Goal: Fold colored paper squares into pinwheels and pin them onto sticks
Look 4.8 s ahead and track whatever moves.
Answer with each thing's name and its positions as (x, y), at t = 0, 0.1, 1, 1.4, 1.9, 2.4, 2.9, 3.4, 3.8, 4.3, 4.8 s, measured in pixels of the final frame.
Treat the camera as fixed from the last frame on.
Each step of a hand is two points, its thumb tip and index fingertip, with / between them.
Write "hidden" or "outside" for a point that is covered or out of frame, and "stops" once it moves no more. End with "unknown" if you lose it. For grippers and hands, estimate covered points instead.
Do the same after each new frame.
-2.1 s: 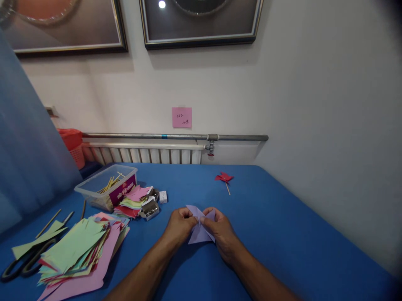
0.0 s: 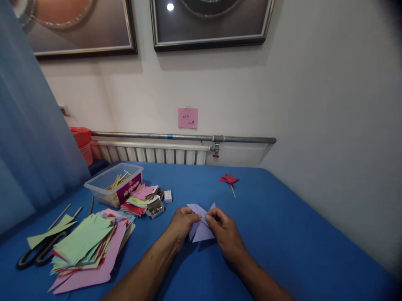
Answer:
purple paper pinwheel: (202, 222) (203, 222) (201, 219) (203, 222) (203, 223) (203, 223) (203, 223) (197, 214) (200, 212) (202, 212) (196, 210)
left hand: (203, 216)/(197, 218) (203, 216)/(198, 218) (200, 215)/(194, 215) (203, 218)/(199, 218) (203, 219)/(199, 218) (206, 215)/(197, 220) (205, 218)/(197, 220) (197, 208)/(191, 212) (202, 213)/(199, 213) (204, 213)/(200, 214) (196, 207)/(190, 210)
right hand: (204, 214)/(207, 221) (205, 213)/(207, 220) (211, 217)/(206, 214) (206, 216)/(206, 220) (204, 216)/(208, 220) (206, 219)/(208, 217) (206, 219)/(206, 213) (200, 230)/(197, 218) (204, 216)/(205, 224) (205, 215)/(211, 223) (201, 227)/(201, 220)

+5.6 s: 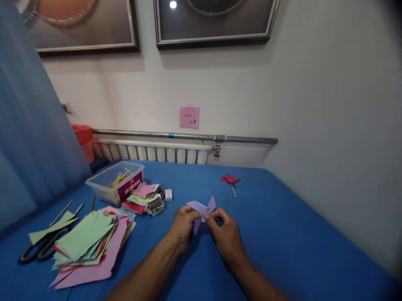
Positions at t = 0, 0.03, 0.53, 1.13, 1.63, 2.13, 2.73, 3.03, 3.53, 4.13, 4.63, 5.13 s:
left hand: (202, 215)/(202, 212) (202, 215)/(202, 212) (204, 213)/(202, 213) (205, 215)/(200, 216) (206, 213)/(199, 218) (206, 213)/(200, 218) (207, 214)/(199, 218) (207, 214)/(199, 218) (202, 208)/(196, 215) (155, 207)/(158, 209) (155, 206)/(157, 209) (155, 204)/(157, 207)
right hand: (206, 212)/(210, 222) (206, 212)/(210, 222) (207, 212)/(212, 220) (205, 214)/(209, 202) (206, 213)/(205, 212) stops

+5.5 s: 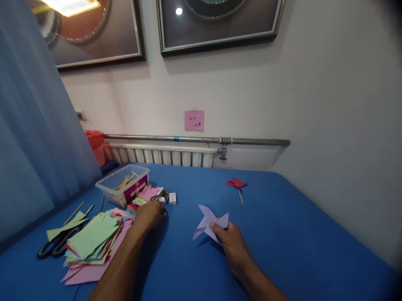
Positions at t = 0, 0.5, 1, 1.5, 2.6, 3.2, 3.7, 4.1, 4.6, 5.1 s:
left hand: (158, 212)/(160, 216) (160, 211)/(160, 216) (160, 203)/(162, 206) (191, 223)/(194, 226) (185, 216)/(189, 219) (206, 226)/(206, 229) (205, 224)/(205, 227) (203, 224)/(204, 228) stops

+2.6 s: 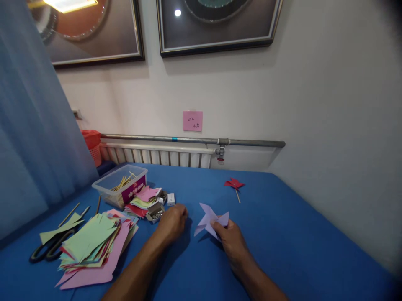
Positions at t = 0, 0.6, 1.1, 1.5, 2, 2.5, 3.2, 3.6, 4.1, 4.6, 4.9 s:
left hand: (184, 216)/(188, 219) (206, 225)/(206, 228) (204, 223)/(204, 227) (202, 224)/(203, 228) (201, 224)/(203, 227) (201, 223)/(203, 227) (200, 224)/(203, 226) (205, 220)/(200, 215) (206, 225)/(202, 214) stops

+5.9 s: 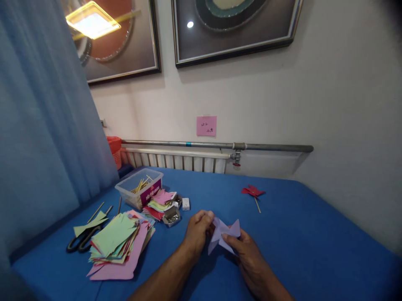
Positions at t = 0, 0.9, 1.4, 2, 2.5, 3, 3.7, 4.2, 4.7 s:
wooden stick: hidden hidden hidden hidden (205, 205) (204, 204) (203, 204) (213, 232) (215, 233)
right hand: (221, 233)/(220, 230) (222, 233)/(221, 231) (222, 233)/(222, 230) (222, 231)/(220, 227) (225, 230)/(225, 229) (224, 230)/(225, 228) (224, 229)/(225, 227) (226, 228)/(228, 226) (226, 227)/(228, 225)

